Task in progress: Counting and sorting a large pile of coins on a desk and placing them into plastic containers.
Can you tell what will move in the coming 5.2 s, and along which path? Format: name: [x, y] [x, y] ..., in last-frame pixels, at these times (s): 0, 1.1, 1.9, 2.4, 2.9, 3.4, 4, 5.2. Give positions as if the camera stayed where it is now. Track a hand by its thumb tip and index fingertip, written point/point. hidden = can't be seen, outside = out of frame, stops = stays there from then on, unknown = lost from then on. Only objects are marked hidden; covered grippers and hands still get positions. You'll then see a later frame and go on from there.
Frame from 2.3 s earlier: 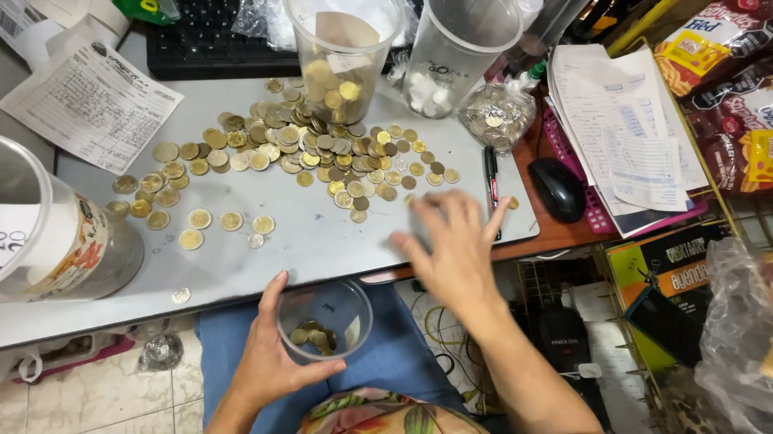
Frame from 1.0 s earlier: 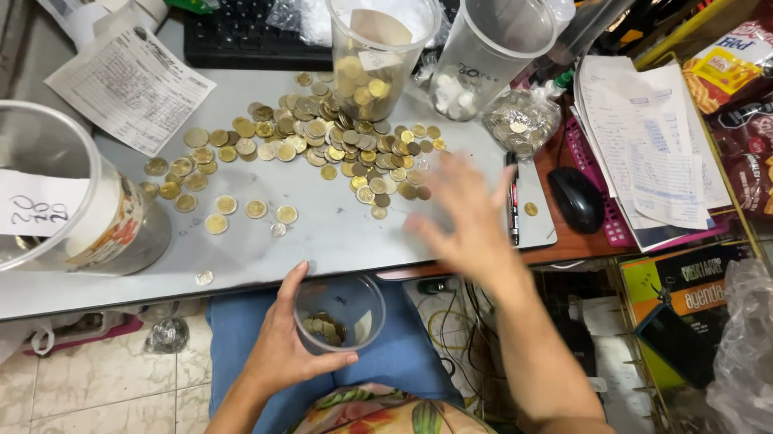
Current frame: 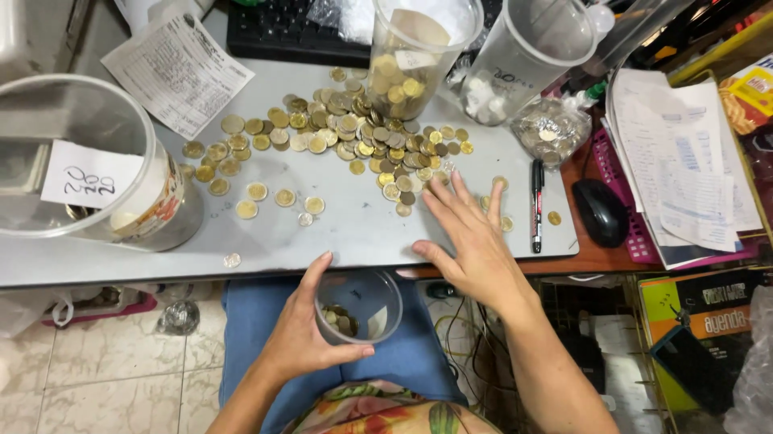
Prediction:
pile of gold and silver coins: [360, 136] [360, 136] [360, 136] [360, 136] [360, 136] [354, 130] [347, 128] [347, 128]
right hand: [416, 249]/[423, 191] [379, 326]/[365, 279] [378, 297]/[373, 250] [377, 253]/[372, 198] [401, 249]/[396, 199] [406, 203]/[423, 153] [396, 279]/[395, 224] [423, 229]/[434, 194]

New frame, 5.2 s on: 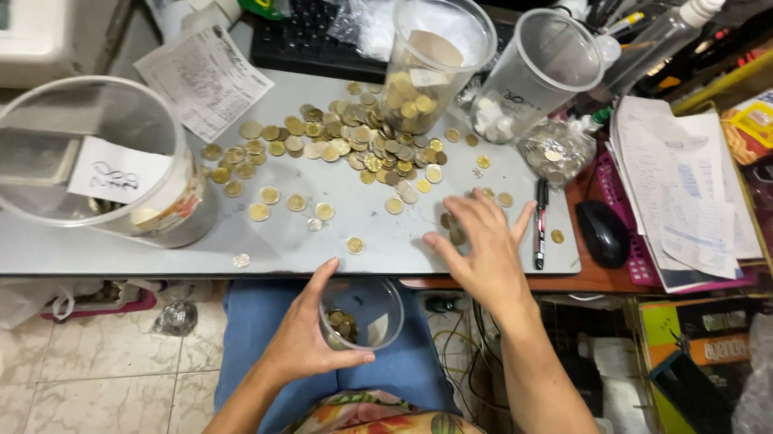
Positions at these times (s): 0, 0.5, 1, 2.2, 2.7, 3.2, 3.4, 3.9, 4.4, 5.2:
black marker pen: [540, 224] [540, 224] [540, 224] [530, 200] [527, 220] stops
right hand: [429, 237]/[441, 205] [437, 176]/[454, 134] [418, 240]/[420, 214] [447, 209]/[450, 188] [392, 332]/[375, 298] [411, 213]/[419, 177] [379, 206]/[396, 150] [394, 268]/[397, 214] [400, 245]/[405, 197] [405, 246]/[417, 190]

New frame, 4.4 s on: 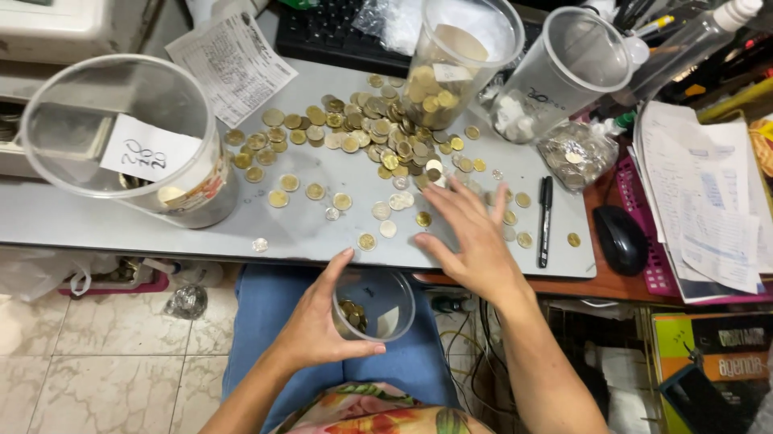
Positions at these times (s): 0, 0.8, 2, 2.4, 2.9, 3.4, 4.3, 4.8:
left hand: [380, 350]/[351, 251] [381, 351]/[351, 250] [372, 351]/[337, 248] stops
right hand: [415, 239]/[422, 192] [420, 240]/[434, 186] [395, 232]/[397, 207] [386, 265]/[385, 219] [348, 161]/[361, 99] [416, 226]/[401, 189] [409, 250]/[426, 185] [393, 280]/[398, 224]

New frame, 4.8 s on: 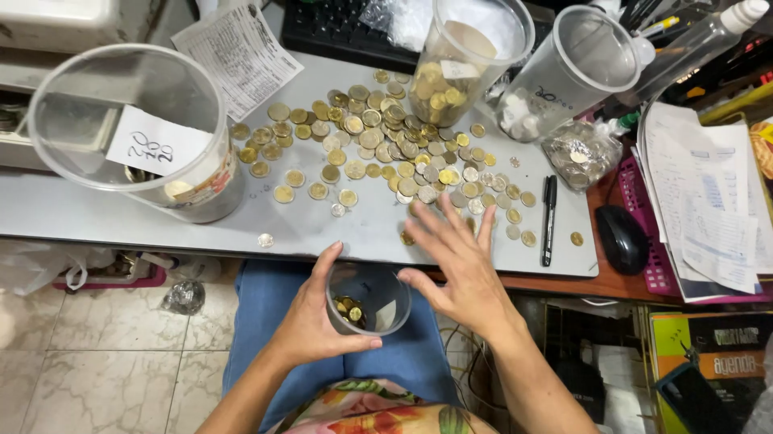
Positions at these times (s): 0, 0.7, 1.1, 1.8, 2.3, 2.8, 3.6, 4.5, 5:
right hand: [400, 276]/[406, 220] [394, 262]/[403, 196] [397, 259]/[407, 196] [376, 283]/[373, 234] [404, 263]/[412, 225] [370, 225]/[389, 165] [387, 209]/[405, 168] [359, 237]/[365, 181] [356, 259]/[348, 203]

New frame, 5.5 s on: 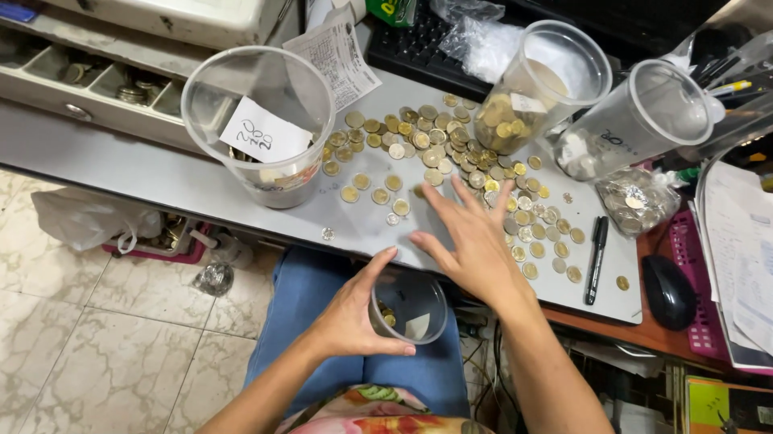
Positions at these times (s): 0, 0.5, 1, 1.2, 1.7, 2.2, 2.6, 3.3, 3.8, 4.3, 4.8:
small clear plastic cup: [407, 306] [405, 306] [408, 305] [408, 306] [385, 298] stops
left hand: [410, 354]/[395, 250] [408, 353]/[394, 250] [411, 357]/[397, 247] [410, 357]/[396, 246] [395, 344]/[354, 230] [387, 339]/[354, 235] [385, 345]/[355, 234] stops
right hand: [410, 240]/[421, 183] [395, 185]/[406, 137] [419, 236]/[414, 184] [433, 280]/[420, 240] [391, 242]/[377, 201] [376, 200]/[371, 164] [386, 203]/[372, 171] [423, 254]/[412, 228] [415, 255]/[400, 231] [378, 263]/[356, 234] [390, 231]/[382, 189]

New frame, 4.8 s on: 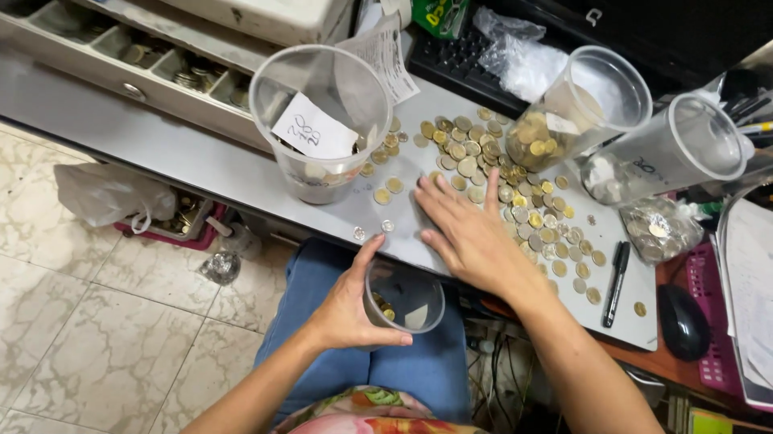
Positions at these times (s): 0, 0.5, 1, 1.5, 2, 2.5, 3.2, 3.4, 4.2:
small clear plastic cup: [403, 298] [406, 296] [404, 297] [402, 297] [403, 296] [407, 297] [408, 298] [404, 297] [419, 313]
pile of gold and silver coins: [483, 162] [483, 162] [483, 162] [483, 162] [483, 162] [483, 162] [483, 162] [506, 164] [506, 180]
left hand: [409, 347]/[382, 230] [413, 349]/[382, 232] [407, 347]/[382, 233] [406, 346]/[381, 233] [408, 350]/[382, 238] [415, 350]/[379, 234] [411, 343]/[380, 238] [410, 343]/[377, 236] [422, 360]/[399, 248]
right hand: [418, 235]/[413, 193] [412, 223]/[395, 191] [393, 174]/[382, 134] [407, 167]/[399, 121] [437, 211]/[420, 175] [410, 184]/[392, 129] [458, 226]/[433, 208] [439, 165]/[436, 115] [474, 292]/[465, 262]

